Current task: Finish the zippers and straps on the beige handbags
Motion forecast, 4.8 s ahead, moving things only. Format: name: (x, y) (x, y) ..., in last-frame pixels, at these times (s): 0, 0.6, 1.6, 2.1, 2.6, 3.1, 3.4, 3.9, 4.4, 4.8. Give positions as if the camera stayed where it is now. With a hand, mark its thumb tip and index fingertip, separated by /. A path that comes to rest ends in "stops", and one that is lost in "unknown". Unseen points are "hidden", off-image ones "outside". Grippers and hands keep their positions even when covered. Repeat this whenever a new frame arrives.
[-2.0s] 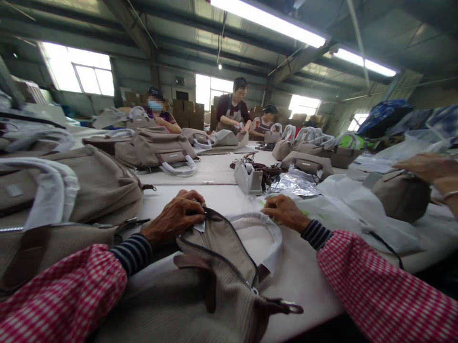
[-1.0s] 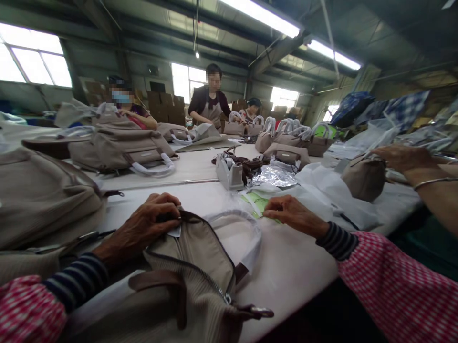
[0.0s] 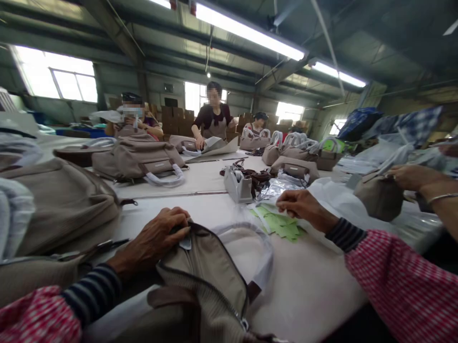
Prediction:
beige handbag with wrapped handles: (182, 303) (190, 260) (184, 321) outside outside (187, 340) (190, 339) (191, 338) (193, 336) (189, 337)
coiled brown shoulder strap: hidden (258, 182) (275, 185) (260, 242) (251, 243) (248, 250) (248, 250) (248, 250) (248, 250) (245, 253)
right hand: (275, 204)/(277, 207) (250, 177)/(253, 175) (290, 173)/(294, 173) (269, 226)/(277, 230) (253, 253)/(261, 263) (229, 223)/(235, 228) (224, 225)/(229, 230) (225, 227)/(231, 232) (201, 229)/(202, 227) (204, 231)/(205, 235)

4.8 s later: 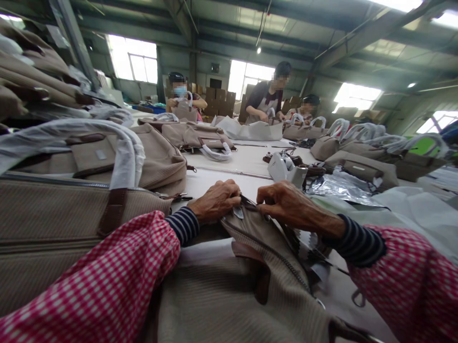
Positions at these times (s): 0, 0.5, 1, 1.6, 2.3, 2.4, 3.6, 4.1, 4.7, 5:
coiled brown shoulder strap: (304, 238) (300, 235) (302, 236) (302, 236) (302, 236) (302, 237) (292, 244) (303, 222) stops
right hand: (261, 206)/(261, 210) (256, 208)/(255, 213) (256, 209)/(259, 213) (256, 210)/(257, 213) (255, 211)/(256, 214) (255, 211)/(256, 214) (248, 210)/(248, 211) (246, 209)/(246, 211) (248, 211)/(248, 216) (249, 211)/(248, 215)

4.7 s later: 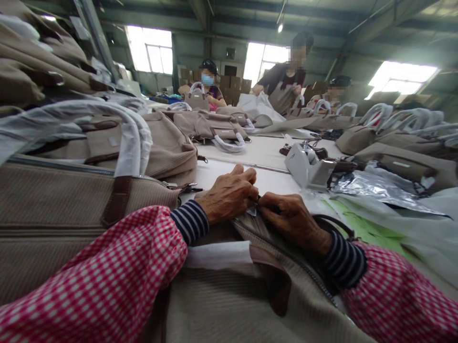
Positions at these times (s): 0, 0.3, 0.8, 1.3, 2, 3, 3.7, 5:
beige handbag with wrapped handles: (258, 291) (259, 294) (261, 294) (255, 302) (253, 291) (256, 290) (255, 292) (253, 303)
coiled brown shoulder strap: (333, 227) (334, 225) (335, 226) hidden hidden hidden hidden (355, 229)
left hand: (252, 199)/(254, 203) (253, 199)/(253, 202) (254, 200)/(254, 201) (265, 188)/(261, 191) (269, 193)/(267, 192) (270, 193)/(263, 199) (268, 196)/(263, 201) (266, 200)/(263, 207)
right hand: (262, 208)/(262, 214) (264, 207)/(263, 212) (266, 213)/(264, 213) (283, 197)/(275, 200) (278, 185)/(275, 185) (272, 189)/(270, 196) (270, 190)/(269, 200) (266, 197)/(268, 204)

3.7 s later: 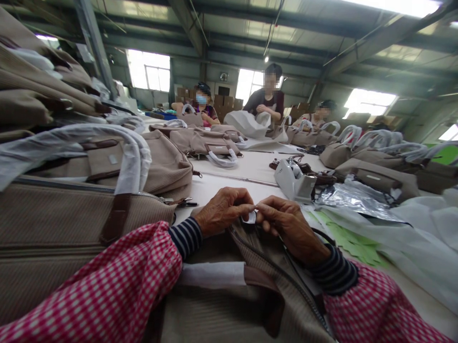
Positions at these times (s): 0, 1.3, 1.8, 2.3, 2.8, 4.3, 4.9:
beige handbag with wrapped handles: (245, 300) (244, 312) (247, 305) (287, 340) (266, 318) outside (253, 305)
coiled brown shoulder strap: hidden (329, 237) (329, 237) (333, 256) (313, 245) hidden hidden
left hand: (257, 209)/(253, 214) (255, 213)/(253, 220) (255, 215)/(249, 221) (299, 258)/(304, 242) (247, 253)/(263, 273) (294, 213)/(307, 199) (289, 293)/(286, 259)
right hand: (258, 204)/(258, 213) (255, 210)/(257, 216) (252, 215)/(256, 221) (349, 263)/(335, 252) (309, 269)/(307, 269) (269, 264)/(272, 271) (335, 254)/(320, 265)

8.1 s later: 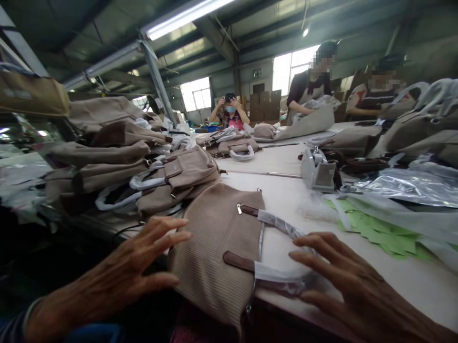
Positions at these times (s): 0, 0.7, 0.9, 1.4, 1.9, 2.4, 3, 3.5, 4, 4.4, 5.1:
beige handbag with wrapped handles: (215, 248) (205, 179) (226, 208) (227, 246) (233, 248) (239, 255) (239, 252) (237, 250) (239, 254) (231, 254) (225, 253)
left hand: (179, 266)/(195, 236) (196, 122)/(185, 125) (234, 151)/(230, 147) (223, 198)/(221, 188) (231, 206)/(237, 201) (263, 220)/(264, 212) (307, 202)/(299, 190) (263, 185)/(260, 192) (258, 190)/(256, 196) (253, 183)/(248, 192) (259, 232)/(271, 235)
right hand: (301, 282)/(289, 255) (314, 166)/(304, 203) (308, 182)/(305, 198) (308, 221)/(303, 220) (313, 219)/(315, 215) (291, 177)/(280, 187) (236, 236)/(227, 225) (265, 208)/(265, 214) (266, 197)/(264, 202) (274, 237)/(272, 245) (270, 247)/(272, 256)

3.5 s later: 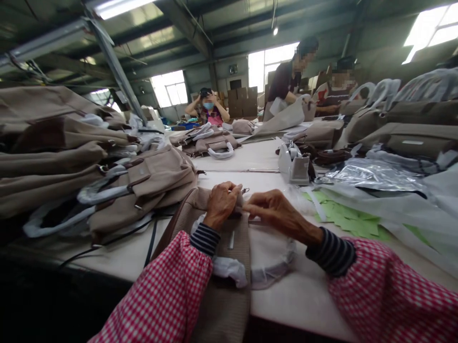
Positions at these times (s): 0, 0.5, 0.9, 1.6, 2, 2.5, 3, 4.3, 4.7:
beige handbag with wrapped handles: (218, 262) (222, 263) (212, 267) (203, 271) (210, 258) (200, 250) (198, 261) (208, 272) (213, 273)
left hand: (242, 186)/(240, 194) (238, 191)/(237, 198) (233, 185)/(228, 194) (239, 241)/(252, 241) (244, 229)/(246, 234) (216, 209)/(215, 221) (227, 234)/(219, 238) (238, 215)/(246, 219) unknown
right hand: (245, 211)/(245, 218) (246, 198)/(244, 203) (255, 242)/(255, 252) (252, 255)/(255, 264) (262, 242)/(256, 245) (258, 241)/(256, 251) (232, 227)/(230, 226) (241, 218)/(241, 220) (246, 218)/(237, 218)

